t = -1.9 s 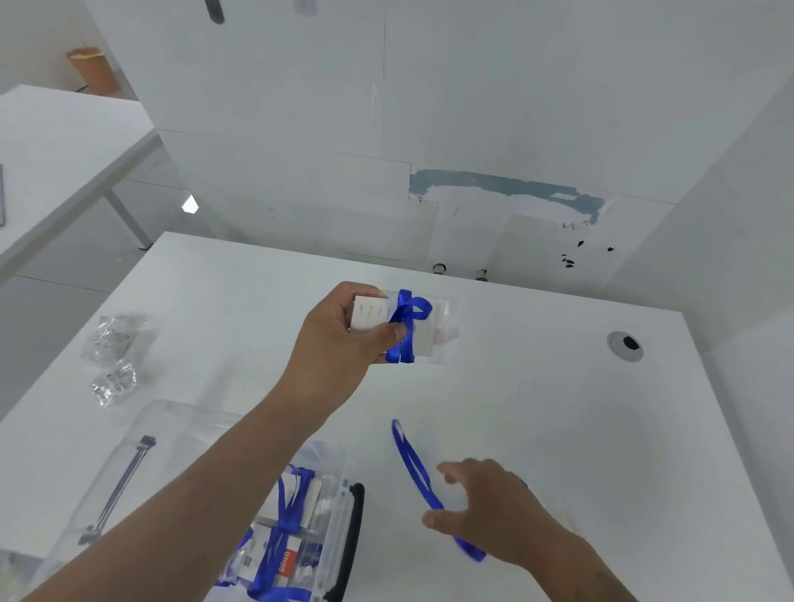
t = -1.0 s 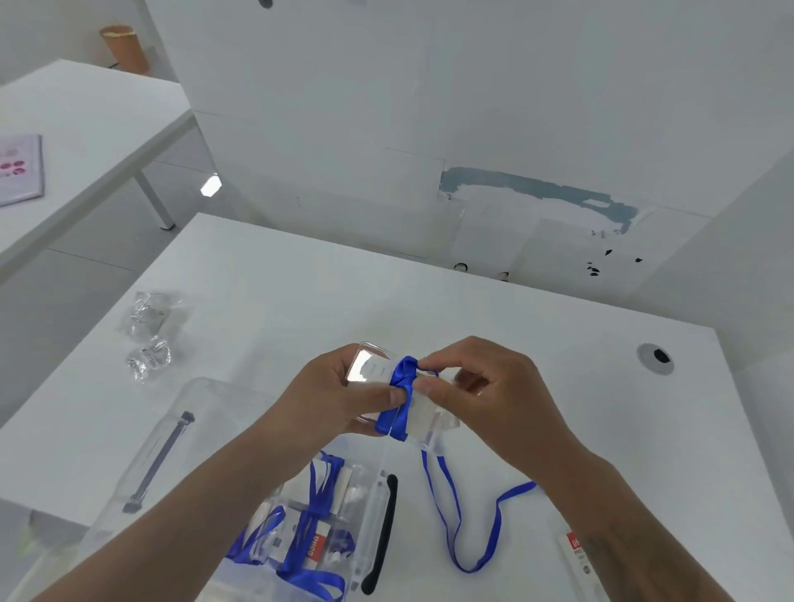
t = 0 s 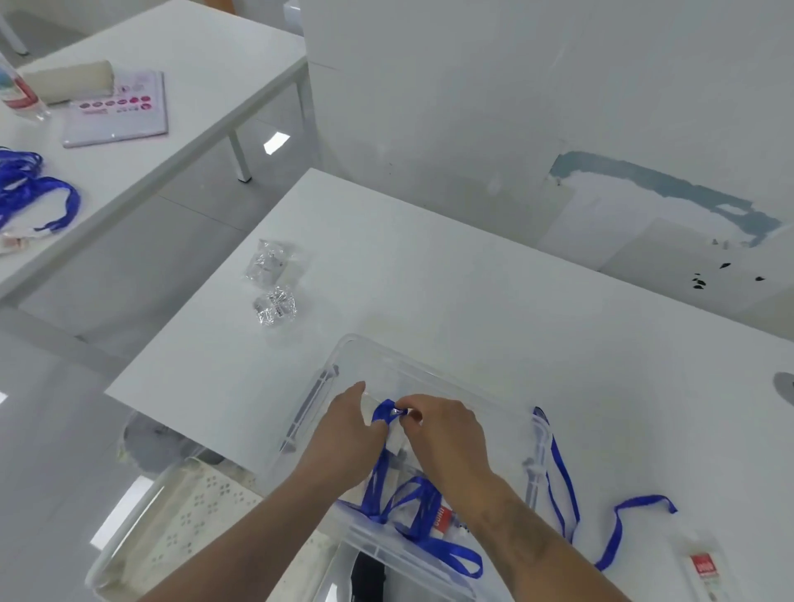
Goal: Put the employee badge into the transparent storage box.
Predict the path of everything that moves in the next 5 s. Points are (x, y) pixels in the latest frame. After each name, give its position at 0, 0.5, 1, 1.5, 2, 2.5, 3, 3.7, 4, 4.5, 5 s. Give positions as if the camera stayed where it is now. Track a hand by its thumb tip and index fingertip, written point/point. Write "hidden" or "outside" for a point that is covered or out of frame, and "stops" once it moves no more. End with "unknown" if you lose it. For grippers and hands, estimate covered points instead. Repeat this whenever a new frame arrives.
badge with blue lanyard: (708, 575) (708, 575) (707, 565) (706, 556) (728, 500) outside outside (722, 413) (642, 386) (484, 439) (436, 507)
left hand: (378, 414)/(361, 372) (402, 407)/(399, 374) (639, 458)/(650, 447) (696, 555)/(679, 531) (722, 507)/(682, 488) outside (753, 413)/(777, 421) (666, 379)/(685, 379) (618, 369)/(627, 362) (457, 418)/(460, 412) (413, 475)/(405, 490)
right hand: (407, 407)/(394, 399) (423, 419)/(411, 393) (696, 475)/(682, 457) (694, 563)/(712, 514) (777, 502)/(768, 498) outside outside (792, 383)/(778, 371) (662, 411)/(665, 435) (514, 433)/(509, 429) (461, 485)/(452, 476)

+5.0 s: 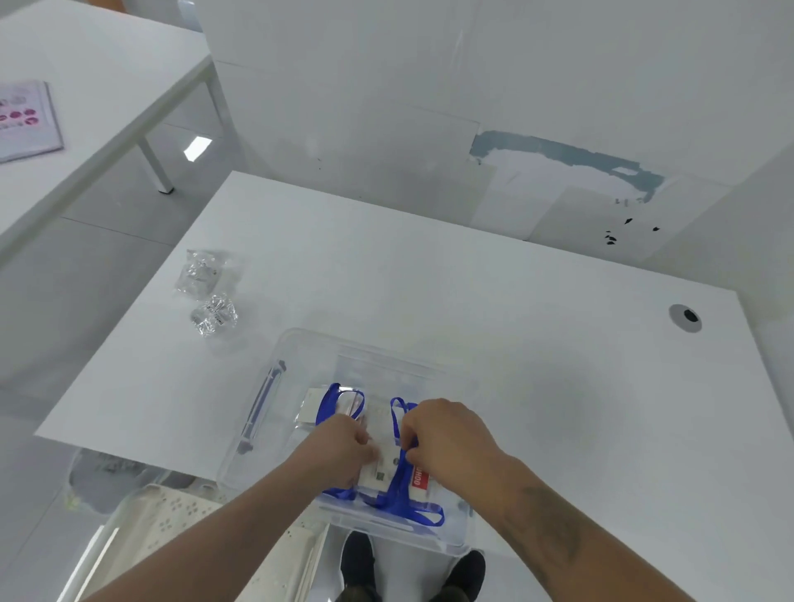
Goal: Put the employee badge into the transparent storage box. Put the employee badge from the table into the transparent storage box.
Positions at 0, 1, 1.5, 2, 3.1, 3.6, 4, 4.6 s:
left hand: (371, 448)/(364, 463) (381, 423)/(382, 416) (392, 504)/(360, 422) (230, 488)/(236, 407) outside outside outside outside
right hand: (415, 447)/(407, 442) (414, 427)/(403, 411) (448, 525)/(472, 438) (282, 522)/(341, 445) outside outside outside outside

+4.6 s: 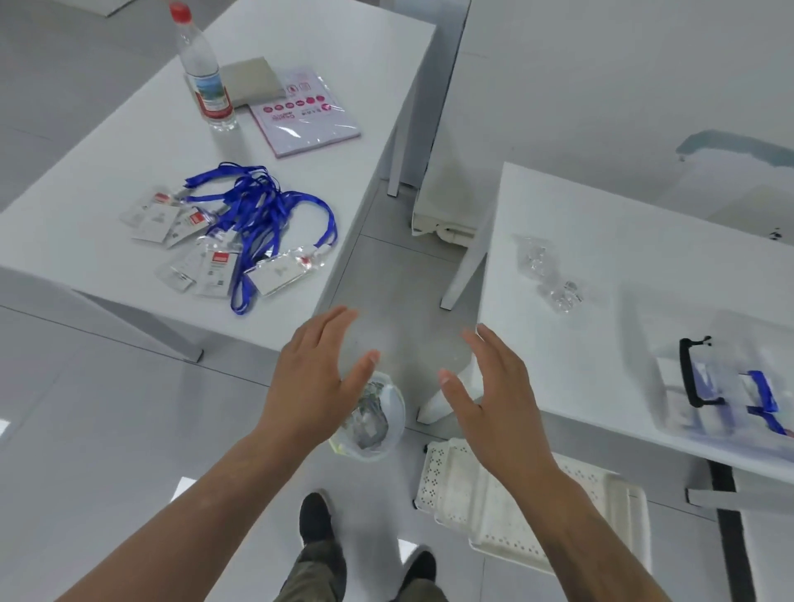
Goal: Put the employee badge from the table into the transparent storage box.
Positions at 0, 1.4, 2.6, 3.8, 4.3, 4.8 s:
badge with blue lanyard: (282, 272) (278, 263) (266, 251) (221, 127) (200, 109) (213, 129)
left hand: (372, 350)/(353, 309) (251, 270)/(251, 274) (234, 270)/(243, 246) (214, 125)/(223, 135) (195, 115)/(200, 117) (190, 125)/(205, 131)
right hand: (444, 371)/(464, 328) (291, 263)/(290, 254) (266, 245)/(268, 240) (230, 125)/(223, 136) (208, 142)/(197, 152) (243, 155)/(225, 151)

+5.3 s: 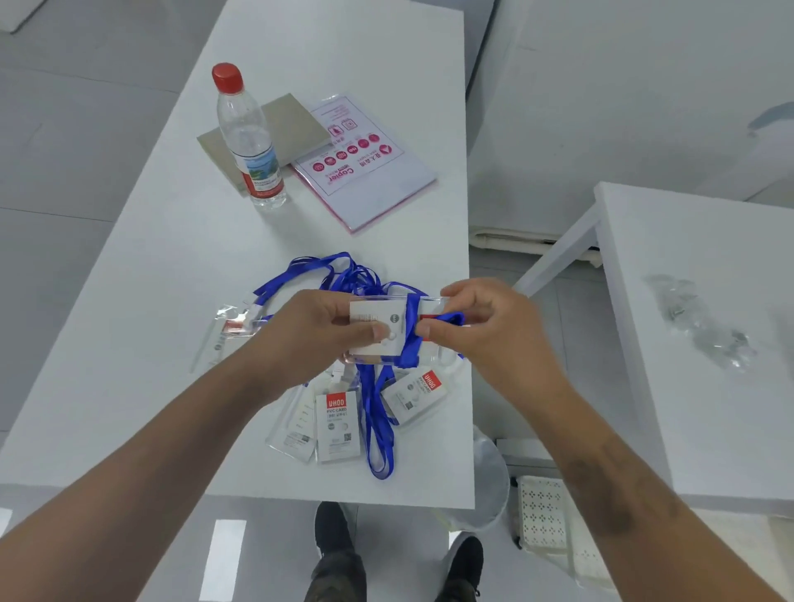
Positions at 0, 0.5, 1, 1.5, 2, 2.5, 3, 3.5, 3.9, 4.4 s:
badge with blue lanyard: (397, 328) (574, 398) (762, 459) outside outside outside outside outside outside hidden
left hand: (386, 325)/(391, 320) (575, 403)/(586, 392) (767, 460)/(766, 460) outside outside outside outside outside outside (648, 526)/(625, 481)
right hand: (414, 327)/(438, 321) (622, 396)/(630, 394) outside outside outside outside outside outside outside (750, 555)/(737, 498)

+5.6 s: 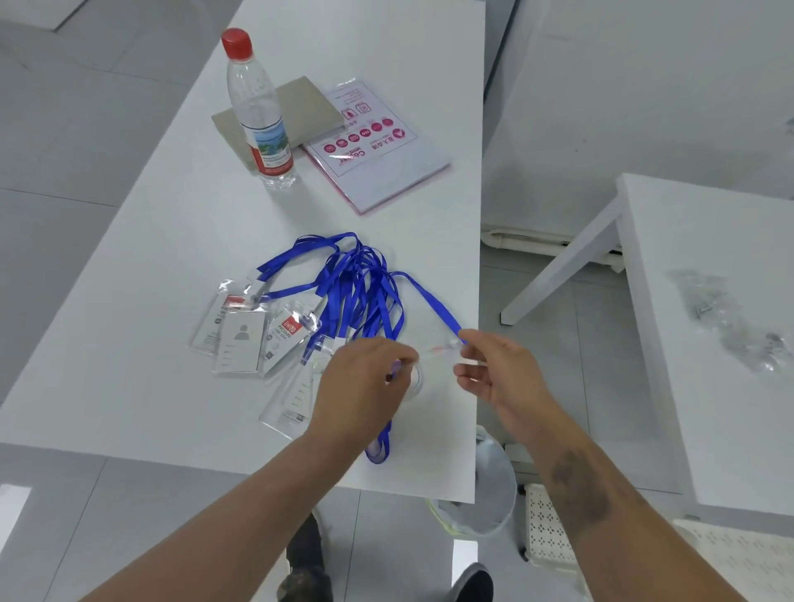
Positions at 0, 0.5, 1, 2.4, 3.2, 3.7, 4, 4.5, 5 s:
badge with blue lanyard: (428, 354) (408, 285) (411, 256) (348, 271) (543, 402) (735, 515) (777, 511) outside outside
left hand: (405, 365)/(414, 355) (394, 281)/(407, 283) (392, 248)/(398, 242) (331, 256)/(349, 254) (536, 378)/(551, 374) (755, 509)/(773, 498) outside outside outside
right hand: (464, 334)/(456, 339) (426, 303)/(414, 307) (402, 291)/(396, 303) (395, 242)/(374, 229) (558, 406)/(588, 400) outside outside outside outside

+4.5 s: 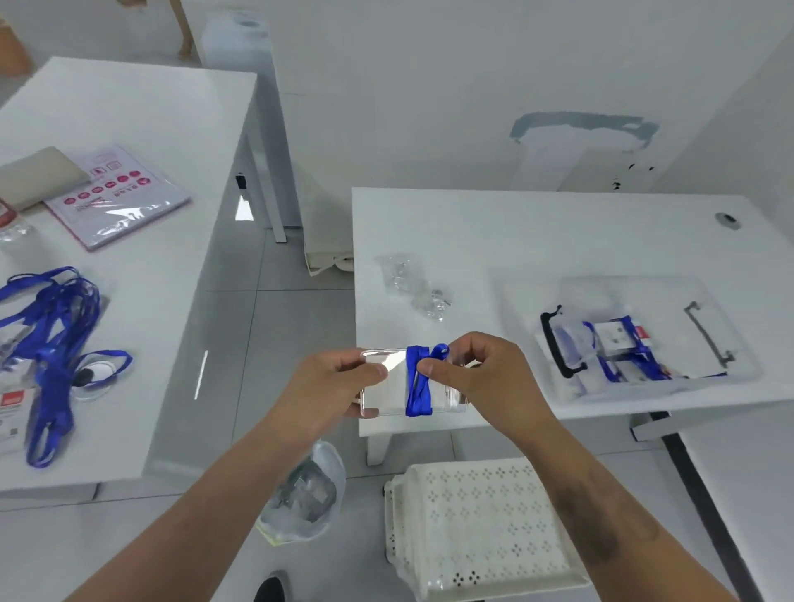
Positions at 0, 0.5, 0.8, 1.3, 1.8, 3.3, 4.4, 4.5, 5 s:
badge with blue lanyard: (409, 381) (645, 362) (661, 337) (602, 325) (597, 325) hidden hidden hidden hidden
badge with blue lanyard: (11, 418) (11, 418) (11, 418) (11, 418) (11, 418) (11, 418) (9, 412) (14, 408) outside
left hand: (381, 371)/(394, 365) (604, 346)/(609, 341) (627, 325)/(620, 315) (623, 318)/(571, 318) (616, 315)/(567, 304) (173, 431)/(165, 386) outside outside outside
right hand: (422, 365)/(452, 370) (655, 348)/(674, 345) (670, 325)/(694, 327) (602, 324)/(602, 313) (603, 319)/(609, 308) (271, 424)/(287, 378) outside/(6, 362) outside/(12, 358) outside/(6, 343)

